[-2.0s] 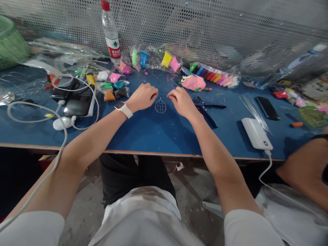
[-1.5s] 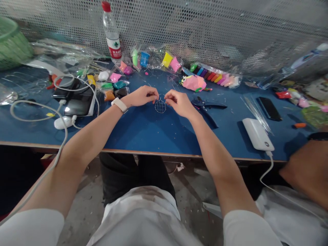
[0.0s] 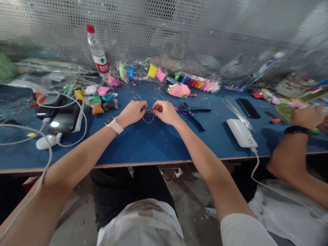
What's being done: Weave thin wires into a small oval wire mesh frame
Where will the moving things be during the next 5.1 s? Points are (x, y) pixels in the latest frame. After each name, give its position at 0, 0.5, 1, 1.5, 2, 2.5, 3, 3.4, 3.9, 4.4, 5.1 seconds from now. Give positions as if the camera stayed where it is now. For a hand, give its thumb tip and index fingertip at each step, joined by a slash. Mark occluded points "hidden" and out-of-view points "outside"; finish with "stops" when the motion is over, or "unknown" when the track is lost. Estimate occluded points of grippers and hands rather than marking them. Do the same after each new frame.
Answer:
small oval wire mesh frame: (149, 116) (149, 117) (146, 116) (151, 105) (152, 104) (152, 108) (153, 110) (154, 111) (155, 112) (157, 114) (156, 115)
short thin silver wire: (150, 108) (149, 109) (150, 108) (157, 103) (156, 100) (160, 102) (161, 102) (160, 103) (159, 103) (159, 102) (153, 105)
left hand: (143, 110)/(146, 111) (143, 113)/(144, 111) (141, 111)/(141, 112) (147, 102)/(149, 101) (150, 103)/(148, 104) (157, 106)/(152, 108) (158, 107)/(152, 107) (157, 106)/(153, 107) (155, 108)/(155, 109) (155, 110)/(155, 112) (155, 108)/(154, 113)
right hand: (154, 111)/(153, 111) (154, 111)/(151, 111) (156, 110)/(152, 111) (159, 98)/(163, 99) (158, 97)/(162, 98) (154, 101)/(158, 99) (154, 100)/(158, 101) (152, 101)/(157, 102) (152, 101)/(155, 101) (155, 102)/(155, 103) (154, 105)/(151, 103)

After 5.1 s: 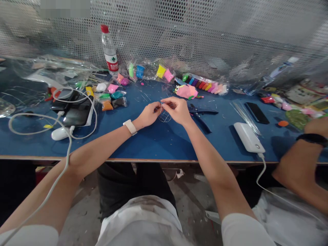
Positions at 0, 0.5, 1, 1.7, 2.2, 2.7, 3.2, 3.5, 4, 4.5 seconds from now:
short thin silver wire: (161, 105) (157, 102) (157, 102) (158, 99) (159, 99) (160, 99) (159, 99) (159, 98) hidden hidden
left hand: (163, 108)/(161, 112) (160, 103)/(160, 106) (163, 100)/(159, 106) (164, 101)/(159, 106) (164, 102)/(160, 106) (166, 102)/(159, 108) (162, 104)/(160, 107) (164, 103)/(160, 107) (163, 103)/(160, 105) (163, 104)/(158, 102)

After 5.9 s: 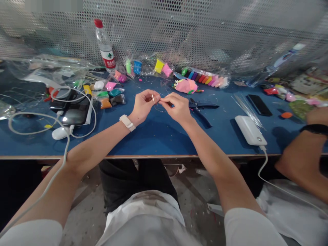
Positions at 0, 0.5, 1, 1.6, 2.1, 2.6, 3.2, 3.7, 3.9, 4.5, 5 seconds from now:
short thin silver wire: (153, 98) (162, 95) (164, 96) (156, 101) (163, 97) (161, 100) hidden hidden hidden hidden (161, 98)
left hand: (163, 97)/(158, 97) (157, 96)/(159, 96) (161, 96)/(161, 96) (163, 95)/(160, 96) (160, 95)/(161, 96) (160, 95)/(161, 96) (158, 95)/(162, 96) (157, 94)/(162, 96) (158, 95)/(162, 97) (159, 97)/(163, 99) (156, 95)/(159, 96)
right hand: (159, 101)/(160, 104) (157, 97)/(159, 102) (159, 97)/(160, 100) (155, 98)/(160, 100) (157, 94)/(160, 101) (158, 94)/(162, 97) (160, 97)/(159, 100) (160, 98)/(159, 101) (160, 98)/(159, 102) (156, 98)/(160, 104) (156, 99)/(161, 104)

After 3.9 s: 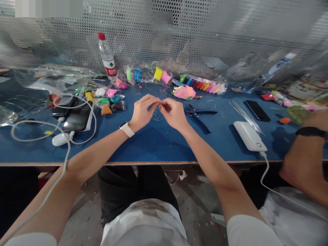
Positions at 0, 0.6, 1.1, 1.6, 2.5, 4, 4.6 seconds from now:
small oval wire mesh frame: (158, 114) (159, 115) (158, 112) (162, 114) (165, 122) (163, 109) (162, 109)
left hand: (157, 101)/(161, 103) (158, 103)/(162, 105) (155, 101)/(158, 102) (157, 106)/(160, 109) (159, 120)/(162, 124) (157, 106)/(159, 107) (156, 107)/(158, 108)
right hand: (159, 105)/(158, 108) (155, 105)/(158, 110) (154, 106)/(160, 110) (157, 108)/(160, 111) (159, 118)/(162, 117) (165, 100)/(164, 105) (165, 100)/(165, 106)

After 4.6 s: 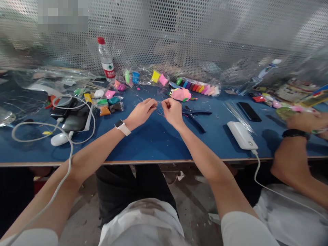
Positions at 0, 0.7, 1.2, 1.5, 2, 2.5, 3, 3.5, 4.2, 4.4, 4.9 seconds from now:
small oval wire mesh frame: (160, 110) (161, 109) (163, 115) (162, 116) (162, 116) (156, 110) stops
left hand: (154, 108)/(156, 109) (156, 110)/(157, 111) (158, 117)/(159, 116) (158, 117)/(158, 117) (159, 119)/(158, 119) (159, 110)/(154, 113) (160, 111)/(155, 113) (159, 111)/(155, 111) (157, 106)/(155, 110) (157, 106)/(155, 110) (153, 106)/(155, 107)
right hand: (162, 102)/(162, 107) (163, 102)/(163, 106) (157, 109)/(161, 112) (156, 112)/(160, 114) (157, 115)/(160, 116) (155, 110)/(155, 108) (155, 112)/(156, 110) (157, 112)/(158, 110) (155, 111)/(156, 110) (155, 111)/(157, 110) (158, 109)/(159, 107)

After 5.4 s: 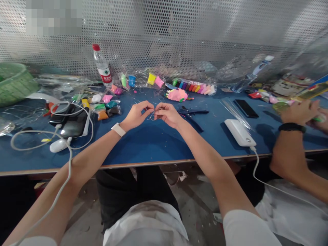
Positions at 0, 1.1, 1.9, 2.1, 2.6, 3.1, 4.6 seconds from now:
small oval wire mesh frame: (152, 115) (152, 118) (154, 109) (153, 109) (153, 107) (156, 104) (152, 103)
left hand: (152, 110)/(153, 113) (153, 115)/(152, 117) (150, 108)/(152, 110) (149, 108)/(151, 110) (148, 107)/(151, 110) (153, 106)/(152, 108) (149, 106)/(146, 107)
right hand: (153, 113)/(156, 111) (153, 117)/(154, 116) (154, 109)/(156, 109) (153, 109)/(154, 109) (151, 108)/(154, 108) (155, 109)/(153, 111) (151, 113)/(148, 112)

